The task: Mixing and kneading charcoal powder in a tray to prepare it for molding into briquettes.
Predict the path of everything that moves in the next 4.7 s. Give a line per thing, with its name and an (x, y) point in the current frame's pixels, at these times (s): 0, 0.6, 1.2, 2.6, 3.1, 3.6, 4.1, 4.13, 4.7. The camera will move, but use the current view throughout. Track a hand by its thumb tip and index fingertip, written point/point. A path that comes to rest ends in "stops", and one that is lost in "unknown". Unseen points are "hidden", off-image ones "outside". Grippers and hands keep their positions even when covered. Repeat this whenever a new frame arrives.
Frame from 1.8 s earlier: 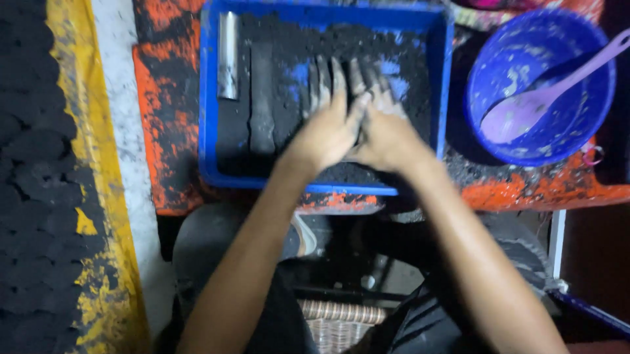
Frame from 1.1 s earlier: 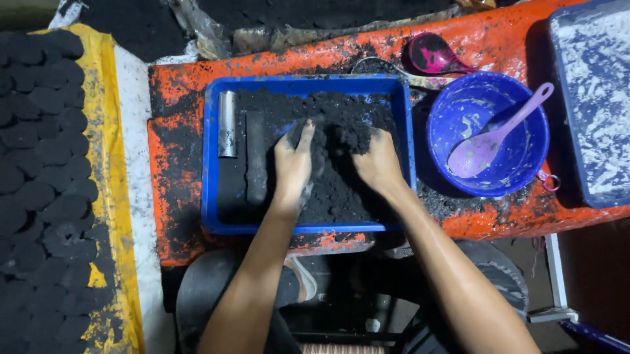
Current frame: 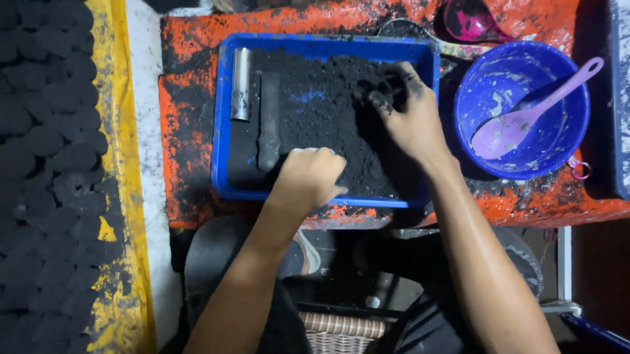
black charcoal powder mixture: (340, 123) (347, 124) (345, 124) (348, 122) (353, 113) (354, 124) (340, 123) stops
left hand: (345, 192)/(331, 174) (353, 126)/(323, 144) (349, 154)/(332, 113) (363, 126)/(321, 94) (357, 104)/(342, 84) (354, 111)/(350, 91) (299, 134)/(295, 122) (300, 134)/(295, 122) (325, 120)/(307, 98)
right hand: (374, 95)/(378, 73) (369, 95)/(371, 84) (358, 178)/(386, 162) (361, 158)/(379, 82) (352, 114)/(348, 102) (369, 107)/(368, 101) (372, 118)/(368, 91) stops

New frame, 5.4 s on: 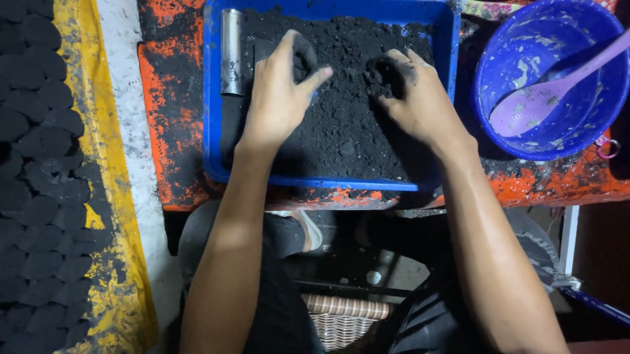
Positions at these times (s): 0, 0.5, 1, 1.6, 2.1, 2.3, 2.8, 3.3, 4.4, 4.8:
dark charcoal-coated tamping stick: (261, 54) (261, 54) (261, 54) (261, 54) (261, 54) (261, 54) (261, 54) (261, 54) (291, 87) (285, 97)
black charcoal powder mixture: (346, 98) (349, 98) (351, 99) (356, 102) (351, 100) (349, 99) (349, 103) (364, 101) (349, 102) (350, 102)
left hand: (331, 68)/(311, 68) (309, 95)/(311, 105) (313, 103)/(314, 115) (361, 85)/(341, 74) (334, 76)/(316, 65) (332, 64)/(318, 52) (386, 89)/(359, 56) (355, 74)/(343, 67) (271, 75)/(292, 63) (255, 77)/(247, 40)
right hand: (379, 98)/(384, 52) (377, 100)/(384, 53) (378, 99)/(377, 58) (382, 92)/(376, 79) (380, 90)/(367, 60) (381, 76)/(376, 68) (349, 131)/(352, 65) (376, 85)/(361, 61) (376, 85)/(377, 73) (376, 91)/(376, 72)

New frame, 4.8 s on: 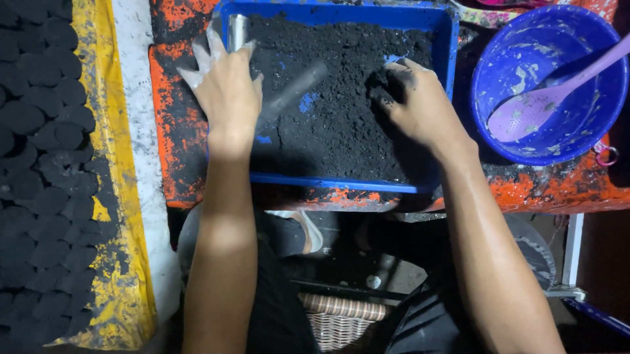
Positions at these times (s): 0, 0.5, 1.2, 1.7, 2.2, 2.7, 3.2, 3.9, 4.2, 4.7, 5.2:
left hand: (259, 78)/(252, 42) (266, 67)/(249, 51) (370, 117)/(369, 94) (363, 116)/(369, 87) (271, 82)/(258, 57) (282, 67)/(262, 57) (376, 112)/(372, 95) (255, 87)/(246, 59) (248, 87)/(243, 68) (268, 89)/(251, 62) (256, 77)/(265, 82)

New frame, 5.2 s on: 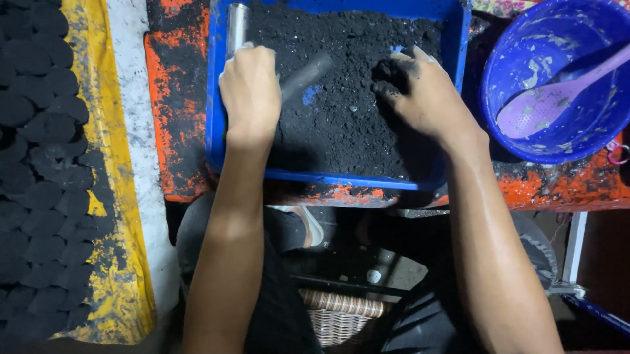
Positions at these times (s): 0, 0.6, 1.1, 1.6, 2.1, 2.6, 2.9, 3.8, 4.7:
black charcoal powder mixture: (352, 96) (365, 100) (364, 102) stops
left hand: (255, 67)/(265, 72) (374, 83)/(367, 70) (385, 86)/(357, 100) (372, 87)/(370, 86) (368, 83)/(345, 83) (354, 63)/(346, 41) (349, 103)/(352, 74) (346, 96)/(342, 82) (357, 97)/(345, 78)
right hand: (377, 87)/(380, 63) (378, 86)/(384, 58) (390, 88)/(380, 57) (389, 74)/(393, 63) (397, 80)/(398, 68) (386, 70)/(397, 77) (397, 61)/(413, 73) (383, 81)/(388, 88) (381, 79)/(377, 79)

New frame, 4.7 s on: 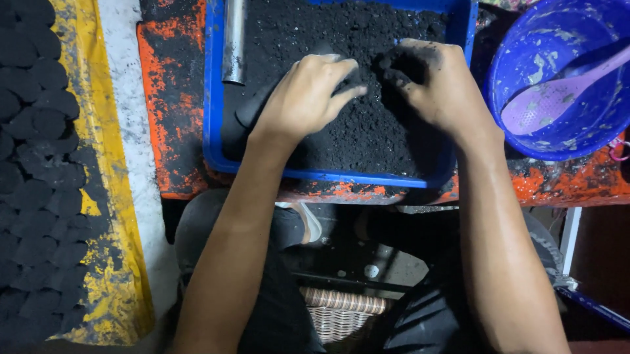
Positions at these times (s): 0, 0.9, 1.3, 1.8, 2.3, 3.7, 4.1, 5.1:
left hand: (362, 91)/(351, 72) (387, 84)/(358, 81) (375, 56)/(352, 87) (384, 68)/(366, 91) (377, 63)/(348, 93) (355, 67)/(353, 24) (354, 82)/(356, 56) (362, 80)/(358, 39)
right hand: (389, 73)/(385, 73) (395, 54)/(415, 71) (420, 37)/(421, 42) (402, 58)/(398, 46) (400, 62)/(412, 68) (401, 75)/(403, 42) (378, 71)/(376, 56) (417, 83)/(428, 10)

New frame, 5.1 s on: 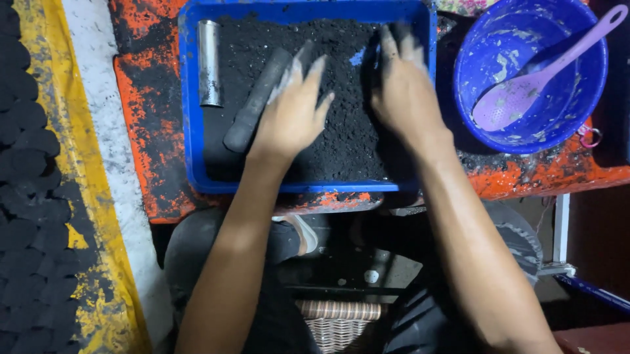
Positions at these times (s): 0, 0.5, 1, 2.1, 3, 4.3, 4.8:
black charcoal powder mixture: (345, 102) (338, 102) (337, 101) (337, 103) (343, 113) stops
left hand: (331, 93)/(323, 55) (312, 85)/(300, 68) (308, 72)/(286, 23) (326, 67)/(311, 59) (340, 72)/(330, 56) (332, 59)/(331, 41) (353, 60)/(337, 57)
right hand: (385, 92)/(386, 23) (387, 86)/(386, 87) (360, 81)/(363, 42) (363, 86)/(367, 47) (355, 73)/(348, 65) (355, 70)/(350, 67) (364, 63)/(359, 59)

